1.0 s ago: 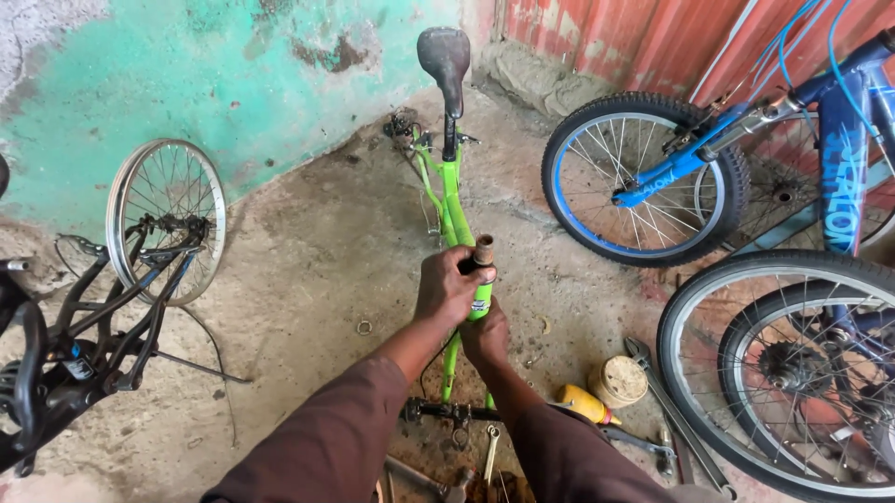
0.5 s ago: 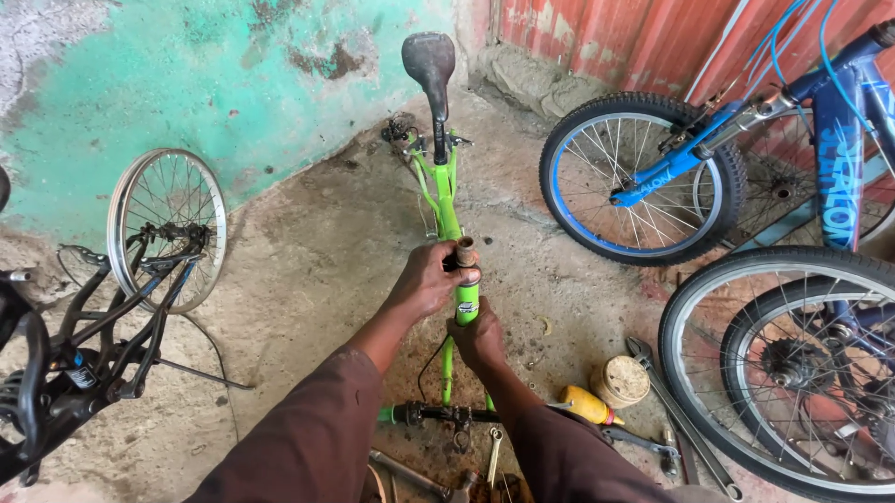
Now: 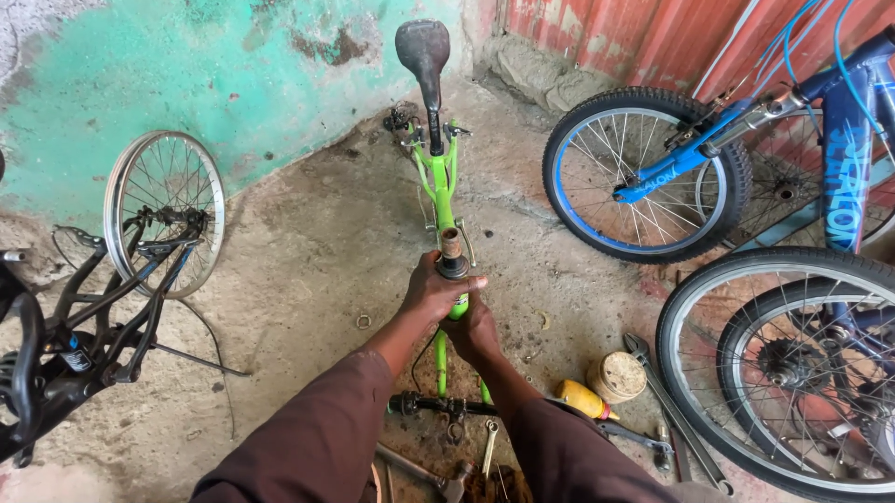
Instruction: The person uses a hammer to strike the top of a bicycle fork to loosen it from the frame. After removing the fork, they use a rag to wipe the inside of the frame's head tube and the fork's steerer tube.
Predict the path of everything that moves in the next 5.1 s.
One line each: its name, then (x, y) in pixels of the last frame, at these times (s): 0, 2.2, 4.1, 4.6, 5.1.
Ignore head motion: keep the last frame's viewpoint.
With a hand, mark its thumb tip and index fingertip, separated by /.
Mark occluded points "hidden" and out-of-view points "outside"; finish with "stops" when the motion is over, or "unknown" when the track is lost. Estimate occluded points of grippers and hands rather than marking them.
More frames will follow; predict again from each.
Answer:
green bicycle frame with black saddle: (443, 204) (430, 202) (429, 204) (424, 199) (429, 194)
claw hammer: (420, 472) (524, 354) (522, 217) (525, 220) (496, 234)
left hand: (492, 283)/(449, 258) (481, 275)/(460, 275) (482, 264)/(454, 271) (480, 259)/(452, 265) (476, 258)/(456, 262)
right hand: (430, 319)/(452, 295) (520, 375)/(521, 347) (510, 221)/(494, 193) (516, 230)/(496, 188) (488, 242)/(468, 192)

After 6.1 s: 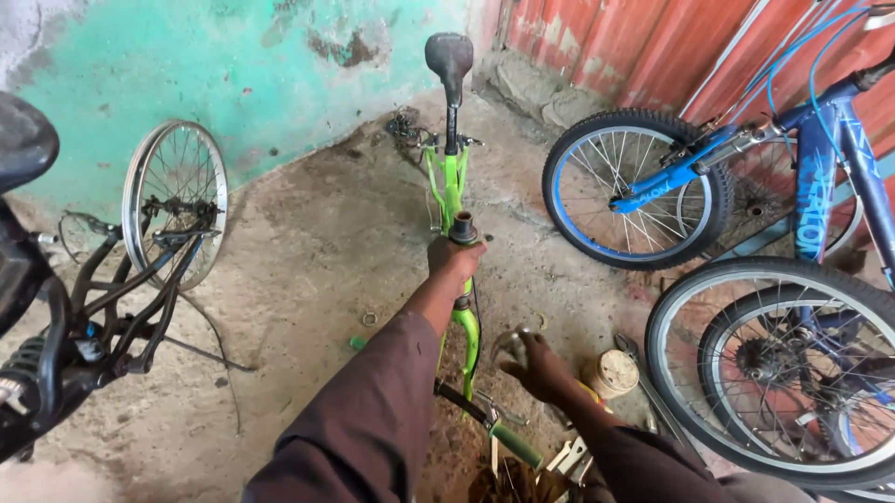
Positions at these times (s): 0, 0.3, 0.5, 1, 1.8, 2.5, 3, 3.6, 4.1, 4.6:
black conical headset cap: (463, 231) (463, 231) (463, 231) (463, 231) (480, 236) (484, 233) (476, 233) (458, 239) (431, 144) (458, 212)
left hand: (491, 245)/(466, 248) (492, 228)/(466, 236) (480, 218)/(458, 228) (481, 222)/(458, 234) (499, 265)/(482, 263) (507, 270)/(472, 259) (493, 255)/(474, 235) (476, 264)/(471, 216) (464, 145)/(453, 137) (450, 183)/(468, 191)
right hand: (503, 367)/(518, 334) (458, 329)/(467, 308) (461, 328)/(462, 318) (468, 327)/(472, 321) (474, 229)/(468, 222) (519, 255)/(519, 251) (463, 288)/(481, 281) (452, 306)/(467, 291) (449, 300)/(467, 287) (459, 300)/(473, 284)

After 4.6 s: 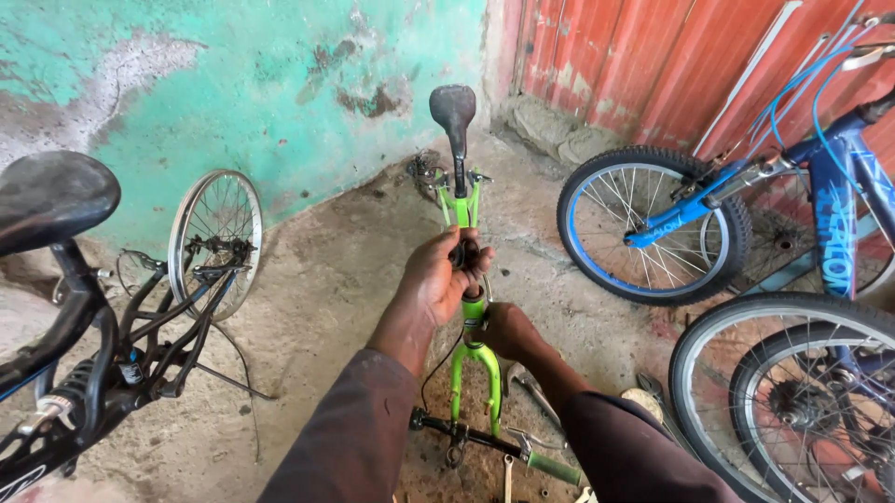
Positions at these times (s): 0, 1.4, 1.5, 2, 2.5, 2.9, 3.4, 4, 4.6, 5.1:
green bicycle frame with black saddle: (461, 221) (465, 233) (463, 232) (464, 234) (468, 236) (463, 238) (457, 244) (452, 238) stops
green bicycle fork with rusty steerer tube: (474, 351) (477, 349) (475, 348) (477, 348) (482, 349) (476, 349) (467, 348) (461, 344) (455, 344) (456, 324)
left hand: (454, 227)/(471, 234) (461, 290)/(468, 299) (458, 289)/(462, 295) (456, 282)/(477, 298) (474, 290)/(480, 310) (490, 291)/(470, 290) (460, 283)/(452, 270) (465, 279)/(455, 275) (453, 291)/(435, 302) (437, 269)/(419, 284)
right hand: (469, 339)/(483, 323) (471, 303)/(476, 313) (472, 308)/(477, 315) (481, 303)/(481, 304) (487, 300)/(489, 306) (479, 310)/(490, 303) (539, 364)/(552, 373) (541, 383)/(545, 389) (454, 354)/(466, 357) (458, 342)/(474, 342)

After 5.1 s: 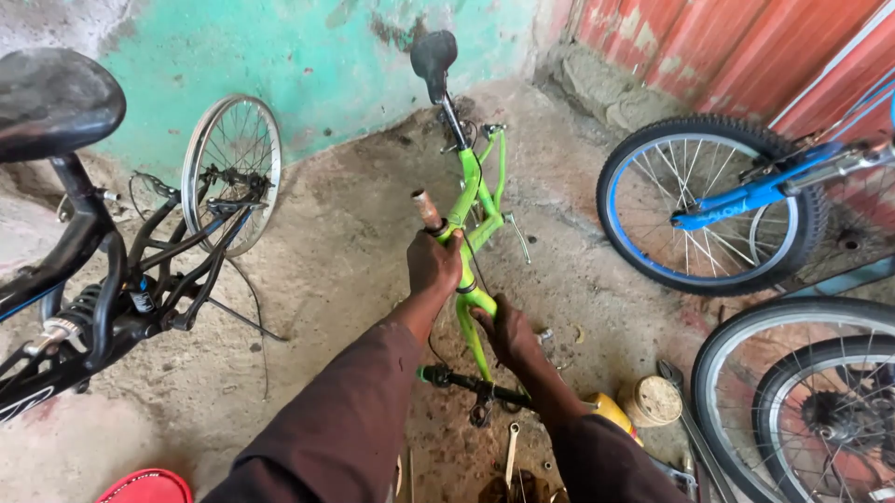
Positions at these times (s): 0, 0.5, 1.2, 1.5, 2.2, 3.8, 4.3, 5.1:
green bicycle frame with black saddle: (475, 198) (465, 206) (443, 207) (434, 214) (434, 232) (444, 238) stops
green bicycle fork with rusty steerer tube: (473, 298) (465, 308) (461, 322) (493, 323) (520, 342) (530, 379) (517, 365) (568, 356)
black handlebar with green grips: (482, 390) (482, 390) (520, 369) (550, 368) (559, 369) (511, 390) (503, 403) (476, 444)
left hand: (459, 237)/(438, 250) (418, 239)/(405, 248) (348, 274)/(359, 283) (349, 272)/(352, 284) (349, 297)/(360, 312) (525, 432)/(504, 434) unknown
right hand: (472, 317)/(489, 319) (456, 321)/(450, 334) (442, 319)/(453, 322) (485, 327)/(480, 325) (522, 345)/(505, 331) (569, 379)/(560, 385) (558, 351)/(554, 354) (598, 277)/(596, 284)

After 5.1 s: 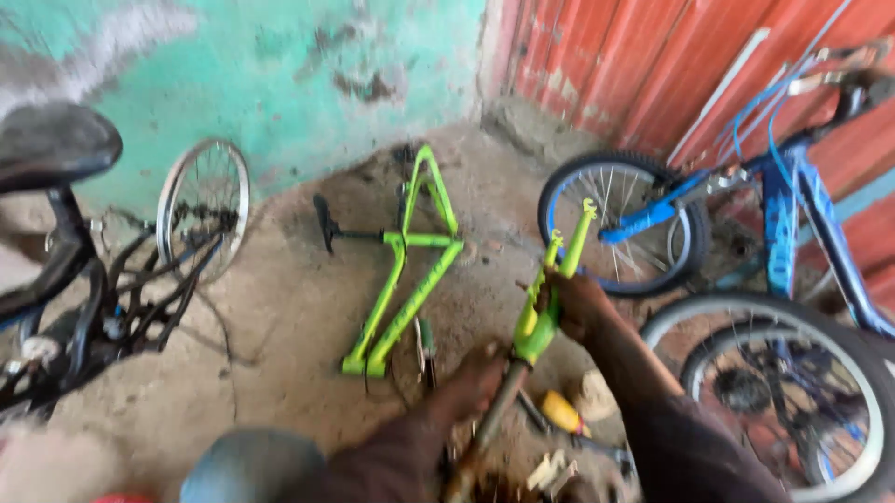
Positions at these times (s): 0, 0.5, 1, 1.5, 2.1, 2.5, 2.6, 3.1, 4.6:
green bicycle fork with rusty steerer tube: (533, 337) (525, 358) (496, 313) (485, 300) (481, 300) (481, 285) (484, 289) (497, 290) (490, 244)
dirty brown rag: (496, 490) (496, 490) (496, 490) (496, 490) (496, 490) (496, 490) (496, 490) (496, 490) (531, 283)
left hand: (511, 338)/(504, 357) (510, 364)/(518, 348) (511, 316)/(499, 304) (506, 313)/(507, 290) (505, 308)/(498, 279) (497, 292)/(484, 277) (501, 297)/(483, 284) (504, 296)/(496, 301) (517, 267)/(500, 260)
right hand: (553, 267)/(552, 274) (526, 322)/(519, 314) (543, 282)/(505, 287) (500, 309)/(503, 283) (502, 304)/(505, 290) (541, 273)/(540, 278) (545, 294)/(545, 295) (538, 431)/(539, 432) (547, 237)/(546, 258)

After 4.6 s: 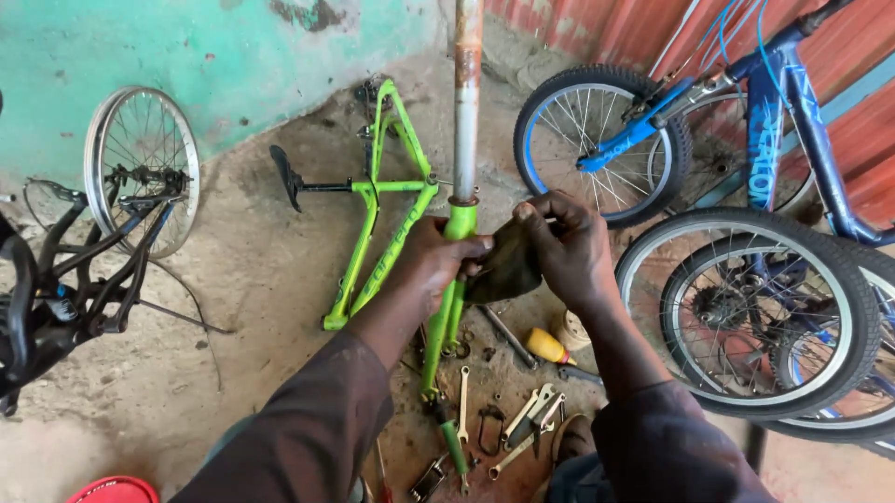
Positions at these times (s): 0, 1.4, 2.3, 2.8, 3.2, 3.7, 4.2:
green bicycle fork with rusty steerer tube: (460, 224) (438, 273) (427, 251) (418, 236) (403, 244) (454, 232) (462, 252)
dirty brown rag: (506, 263) (486, 329) (449, 295) (480, 352) (501, 260) (458, 238) (489, 233)
yellow oil bottle: (547, 347) (627, 442) (640, 433) hidden hidden hidden hidden
left hand: (490, 246)/(471, 240) (456, 295)/(446, 278) (448, 263)/(420, 258) (445, 254)/(413, 241) (422, 246)/(422, 267) (455, 237)/(465, 235) (471, 281)/(456, 280)
right hand: (519, 214)/(520, 235) (625, 436)/(627, 434) (466, 287)/(462, 273) (486, 335)/(473, 317) (533, 190)/(514, 196) (441, 229)/(455, 233) (470, 232)/(479, 247)

